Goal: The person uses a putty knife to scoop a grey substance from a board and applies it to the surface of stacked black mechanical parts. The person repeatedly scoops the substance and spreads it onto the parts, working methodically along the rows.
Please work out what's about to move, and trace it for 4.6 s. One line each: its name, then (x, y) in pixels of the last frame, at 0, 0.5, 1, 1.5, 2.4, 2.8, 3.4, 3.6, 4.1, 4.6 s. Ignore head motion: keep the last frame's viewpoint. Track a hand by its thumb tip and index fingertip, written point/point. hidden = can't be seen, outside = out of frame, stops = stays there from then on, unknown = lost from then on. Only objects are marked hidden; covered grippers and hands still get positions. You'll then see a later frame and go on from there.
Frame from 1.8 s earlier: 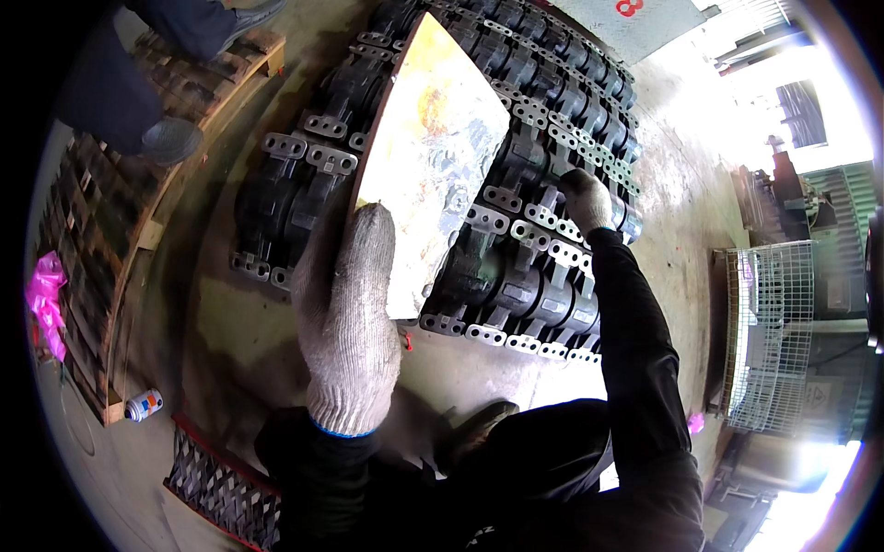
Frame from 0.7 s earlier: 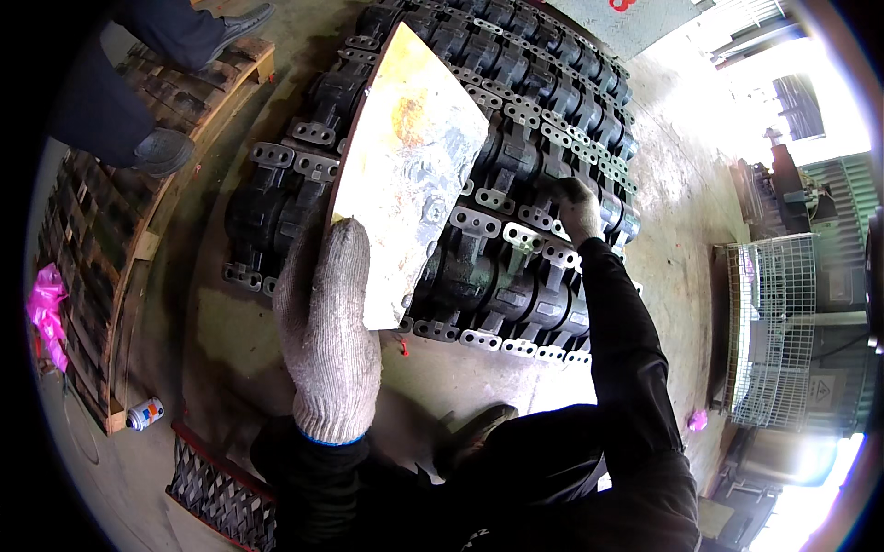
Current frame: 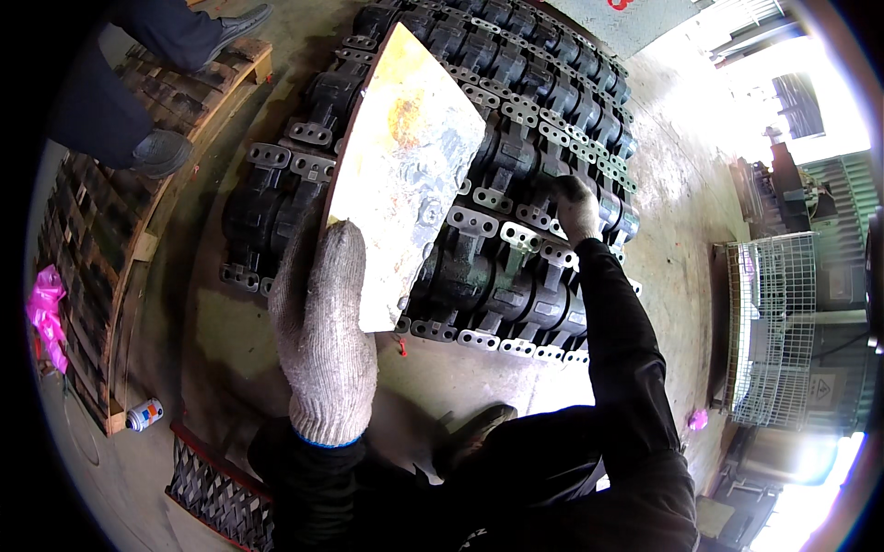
right hand: (555, 190)/(555, 185) (545, 185)/(551, 185) (545, 176)/(551, 176) (553, 169)/(560, 160) (538, 179)/(544, 158) (534, 187)/(550, 157) (533, 177)/(552, 158) (545, 166)/(560, 152) (539, 173)/(552, 159) (562, 165)/(567, 157)

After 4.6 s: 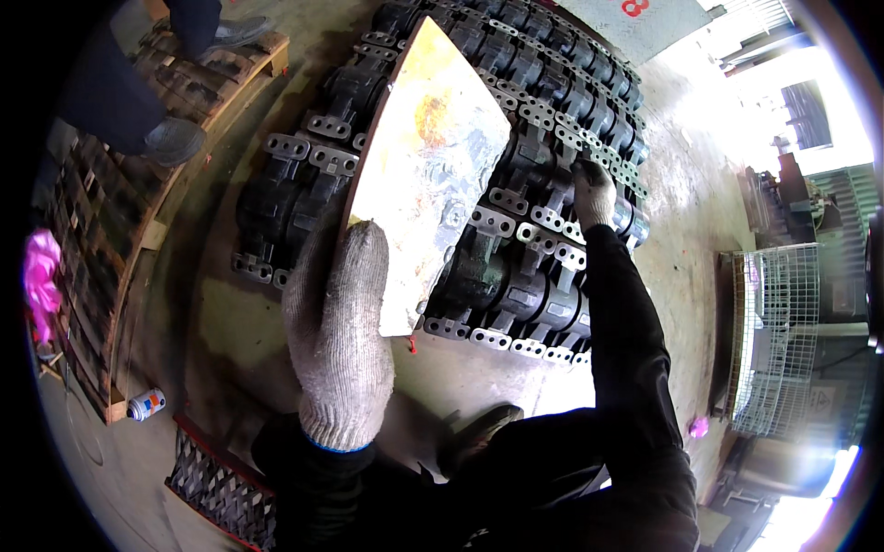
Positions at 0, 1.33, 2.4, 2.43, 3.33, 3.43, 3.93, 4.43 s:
wooden board with grey putty: (427, 172) (436, 163) (429, 159) (431, 160) (479, 174) (478, 174) (476, 175) (451, 168)
small metal putty knife: hidden (508, 229) (503, 236) (503, 233) (525, 206) (526, 203) (522, 202) (560, 207)
left hand: (354, 233)/(351, 197) (355, 229)/(377, 180) (359, 229)/(376, 175) (362, 228)/(377, 175) (415, 241)/(412, 190) (413, 240)/(410, 191) (411, 238)/(406, 191) (381, 229)/(390, 187)
right hand: (574, 169)/(579, 162) (525, 278)/(532, 238) (520, 285)/(523, 248) (517, 285)/(520, 248) (542, 250)/(556, 208) (541, 248)/(555, 206) (545, 244)/(553, 204) (584, 223)/(556, 204)

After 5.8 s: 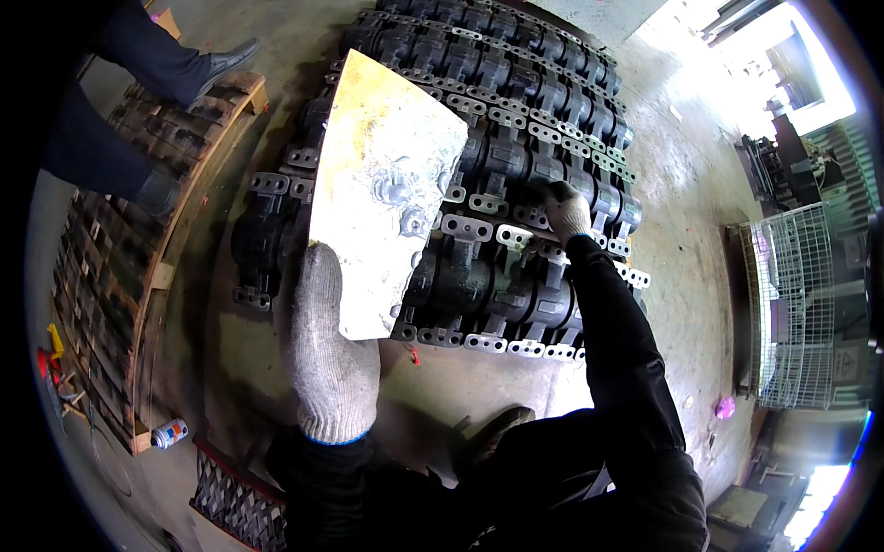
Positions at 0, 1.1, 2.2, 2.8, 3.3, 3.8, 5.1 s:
small metal putty knife: (543, 189) (549, 184) (538, 183) (544, 187) (548, 176) (550, 164) (538, 145)
left hand: (299, 265)/(317, 226) (314, 267)/(325, 224) (314, 270)/(334, 219) (310, 268)/(324, 225) (318, 267)/(334, 223) (315, 265)/(329, 225) (316, 263)/(326, 225)
right hand: (548, 195)/(547, 189) (549, 189)/(548, 185) (538, 187)/(548, 189) (546, 190)/(548, 191) (554, 184)/(554, 182) (538, 180)/(558, 167) (536, 158)/(557, 151)

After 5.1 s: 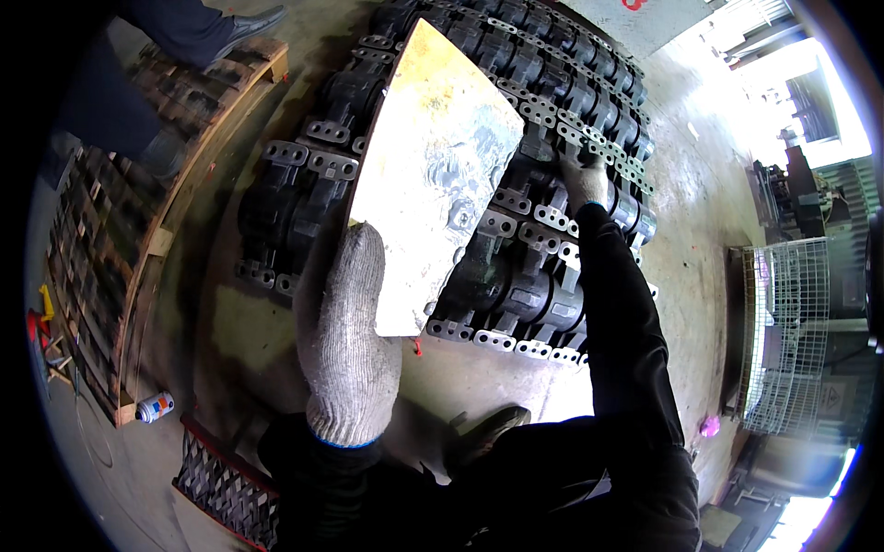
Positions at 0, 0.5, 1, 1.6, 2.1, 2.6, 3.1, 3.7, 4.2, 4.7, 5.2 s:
wooden board with grey putty: (432, 174) (430, 176) (425, 179) (350, 184) (305, 145) (261, 161) (161, 234) (240, 93) (287, 19) (392, 80) (173, 152)
small metal putty knife: (562, 146) (570, 152) (571, 151) (591, 326) (536, 329) (564, 316) (586, 317) (635, 281) (615, 237) (636, 401) outside
left hand: (346, 243)/(355, 202) (340, 243)/(355, 202) (329, 245)/(360, 196) (269, 241)/(308, 193) (237, 214)/(272, 162) (181, 265)/(221, 197) (202, 438)/(99, 346) (111, 158)/(211, 56) (215, 8)/(256, 21) (340, 61)/(376, 70) (106, 152)/(172, 114)
right hand: (560, 159)/(580, 154) (561, 170)/(576, 162) (562, 167)/(583, 160) (577, 321)/(577, 320) (532, 341)/(543, 324) (570, 333)/(569, 325) (590, 328)/(588, 319) (626, 287)/(627, 277) (601, 258)/(596, 248) (618, 410)/(602, 388) outside

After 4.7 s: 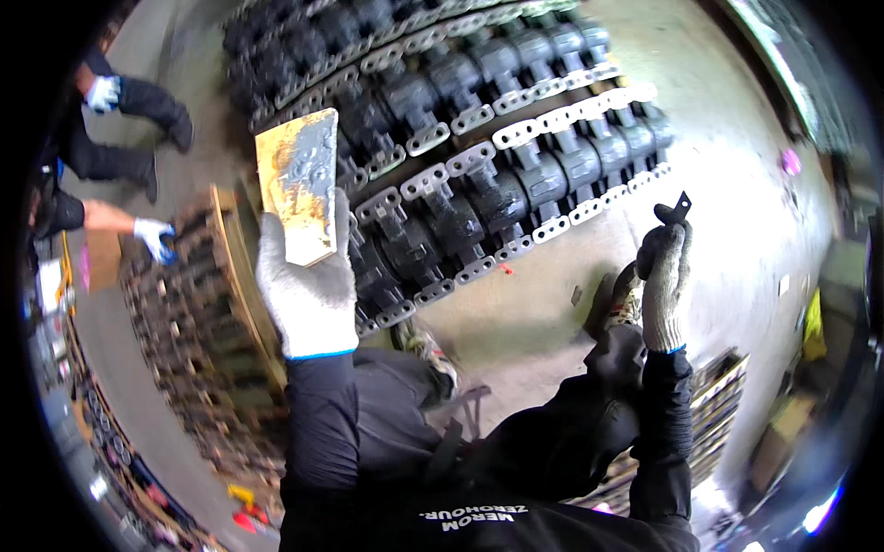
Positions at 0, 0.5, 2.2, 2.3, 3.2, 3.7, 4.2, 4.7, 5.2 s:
wooden board with grey putty: (301, 184) (272, 381) (315, 430) (311, 431) (306, 413) (332, 412) (268, 381) (258, 273) (295, 257)
small metal putty knife: (681, 207) (718, 481) (357, 469) (353, 466) (371, 451) (389, 431) (566, 439) (585, 231) (576, 186)
left hand: (265, 219)/(286, 189) (238, 420)/(243, 367) (296, 473)/(295, 428) (294, 474)/(293, 429) (288, 466)/(284, 416) (314, 467)/(300, 417) (253, 442)/(247, 379) (219, 330)/(237, 286) (257, 308)/(271, 275)
right hand: (670, 227)/(648, 213) (706, 498)/(700, 465) (395, 475)/(367, 474) (396, 474)/(369, 473) (413, 461)/(397, 457) (417, 455)/(403, 424) (572, 468)/(575, 435) (585, 249)/(586, 234) (575, 207)/(583, 192)

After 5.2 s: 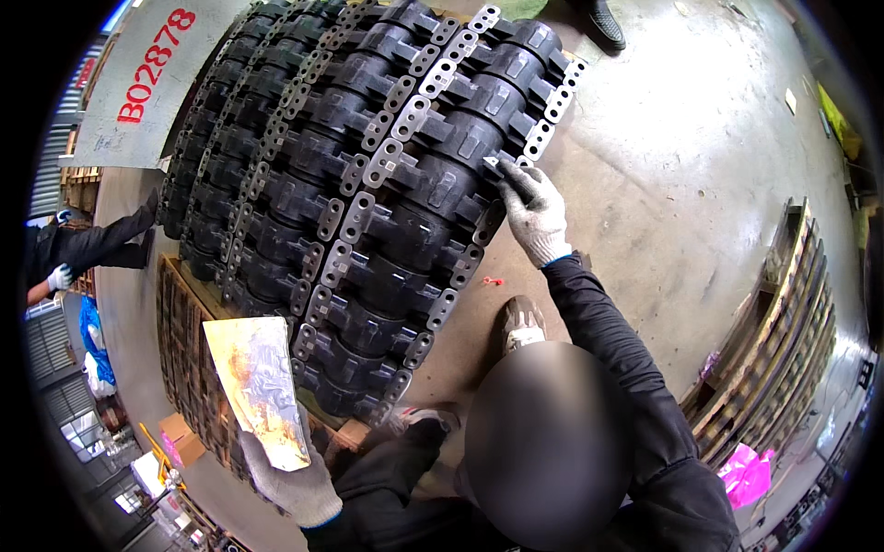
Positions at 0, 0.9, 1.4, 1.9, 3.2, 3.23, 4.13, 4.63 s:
wooden board with grey putty: (257, 386) (262, 389) (266, 388) (273, 388) (278, 395) stops
left hand: (242, 439)/(249, 406) (267, 429)/(253, 414) (299, 425)/(263, 419) (280, 428)/(263, 416) (293, 432)/(267, 417) (292, 432)/(266, 418) (312, 428)/(272, 420) (317, 427)/(275, 417)
right hand: (506, 187)/(504, 166) (517, 173)/(501, 159) (516, 176)/(498, 161) (516, 177)/(499, 162) (525, 171)/(502, 162) (524, 174)/(502, 163) (518, 176)/(502, 161) (515, 172)/(498, 155)

